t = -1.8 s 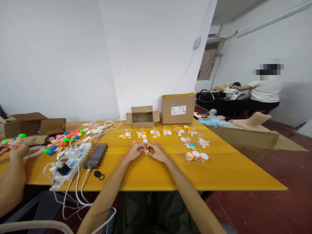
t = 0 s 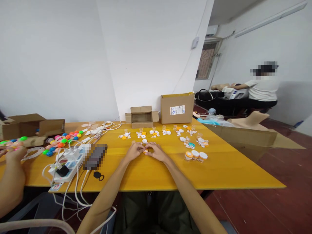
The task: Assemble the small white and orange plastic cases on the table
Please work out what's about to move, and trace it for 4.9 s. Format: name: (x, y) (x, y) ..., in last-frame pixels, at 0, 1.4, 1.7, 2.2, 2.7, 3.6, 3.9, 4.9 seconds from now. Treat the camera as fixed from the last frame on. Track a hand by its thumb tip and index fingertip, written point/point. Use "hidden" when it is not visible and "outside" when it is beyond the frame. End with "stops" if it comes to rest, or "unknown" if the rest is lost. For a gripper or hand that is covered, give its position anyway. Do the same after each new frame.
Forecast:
right hand: (144, 154)/(143, 150) (143, 155)/(144, 150) (143, 155)/(144, 151) (147, 149)/(146, 150) stops

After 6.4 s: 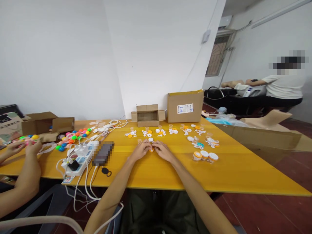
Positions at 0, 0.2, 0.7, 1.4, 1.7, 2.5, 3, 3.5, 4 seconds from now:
right hand: (153, 148)/(148, 149) (154, 148)/(150, 149) (154, 148)/(150, 149) (154, 148)/(150, 149) (154, 148)/(149, 149) (154, 148)/(150, 149) (154, 149)/(149, 148) (154, 148)/(150, 149) (157, 145)/(154, 144)

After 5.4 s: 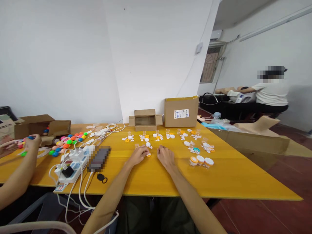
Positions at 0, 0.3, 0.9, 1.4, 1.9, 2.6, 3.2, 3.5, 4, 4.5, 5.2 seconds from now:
left hand: (148, 152)/(149, 156) (148, 152)/(149, 156) (148, 152)/(149, 156) (148, 152)/(149, 156) (148, 153)/(149, 156) (149, 152)/(149, 156) (148, 153)/(150, 157) (148, 153)/(150, 156) (149, 153)/(150, 156) (147, 149)/(148, 150) (141, 149)/(146, 148)
right hand: (159, 150)/(158, 150) (158, 149)/(157, 150) (149, 154)/(147, 154) (148, 155)/(147, 156) (148, 156)/(148, 154) (148, 156)/(148, 154) (147, 157)/(147, 154) (148, 156)/(148, 154) (147, 156)/(147, 154) (148, 157)/(148, 155) (153, 151)/(149, 151)

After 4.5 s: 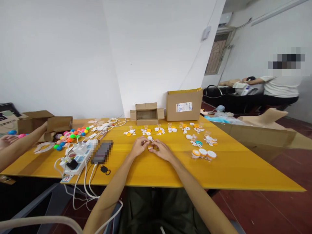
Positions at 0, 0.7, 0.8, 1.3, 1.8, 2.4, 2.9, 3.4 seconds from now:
right hand: (149, 151)/(149, 148) (154, 145)/(150, 145) stops

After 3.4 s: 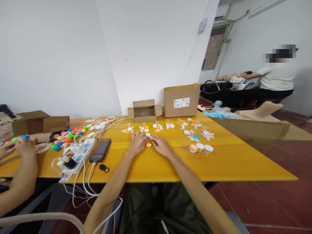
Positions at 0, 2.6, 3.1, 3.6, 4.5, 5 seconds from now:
left hand: (144, 141)/(147, 143) (144, 141)/(148, 143) (144, 141)/(147, 144) (140, 139)/(143, 136) stops

